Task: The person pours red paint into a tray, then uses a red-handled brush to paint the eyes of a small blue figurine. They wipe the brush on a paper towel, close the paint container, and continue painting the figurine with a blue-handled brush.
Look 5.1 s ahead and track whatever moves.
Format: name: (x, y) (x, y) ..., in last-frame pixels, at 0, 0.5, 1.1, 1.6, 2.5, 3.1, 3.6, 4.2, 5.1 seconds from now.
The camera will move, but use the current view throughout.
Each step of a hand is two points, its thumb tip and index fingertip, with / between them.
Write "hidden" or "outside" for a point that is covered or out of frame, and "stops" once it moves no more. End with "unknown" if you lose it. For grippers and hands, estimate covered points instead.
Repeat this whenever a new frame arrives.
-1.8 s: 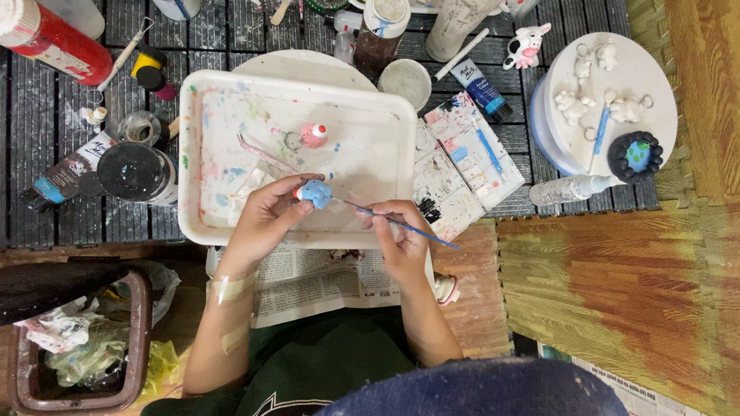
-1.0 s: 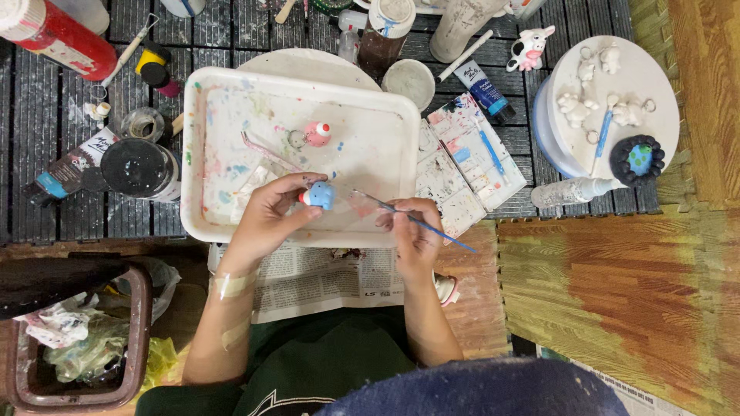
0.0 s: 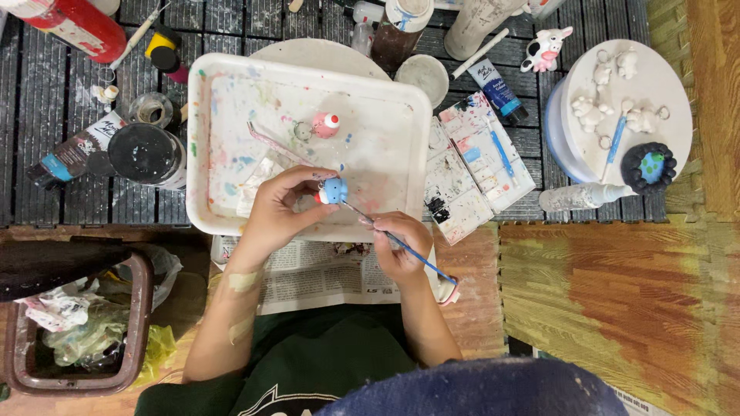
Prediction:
thin blue-handled paintbrush: (400, 243) (400, 241) (399, 240) (397, 239) (524, 156) (523, 160) (526, 153) (527, 180) (426, 193)
right hand: (376, 227)/(381, 223) (374, 224)/(378, 220) (376, 225)/(380, 222) (377, 226)/(380, 225) (505, 152)/(511, 150) (500, 156)/(503, 153) (505, 148)/(507, 152) (517, 171)/(516, 164) (394, 196)/(388, 195)

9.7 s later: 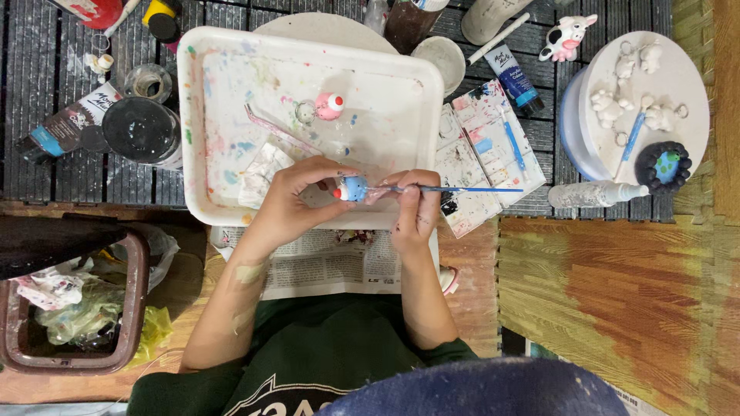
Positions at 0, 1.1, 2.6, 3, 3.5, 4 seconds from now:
small blue figurine with red and white hat: (353, 188) (351, 189) (351, 188) (350, 188) (361, 185) (350, 152)
thin blue-handled paintbrush: (444, 188) (445, 187) (444, 188) (440, 188) (528, 210) (555, 239)
left hand: (351, 206)/(356, 174) (349, 207)/(355, 175) (350, 207)/(355, 174) (351, 207)/(356, 174) (350, 202)/(365, 170) (342, 161)/(356, 145)
right hand: (411, 188)/(403, 183) (416, 186)/(408, 179) (415, 186)/(405, 181) (407, 188)/(398, 185) (502, 198)/(495, 194) (539, 225)/(543, 221)

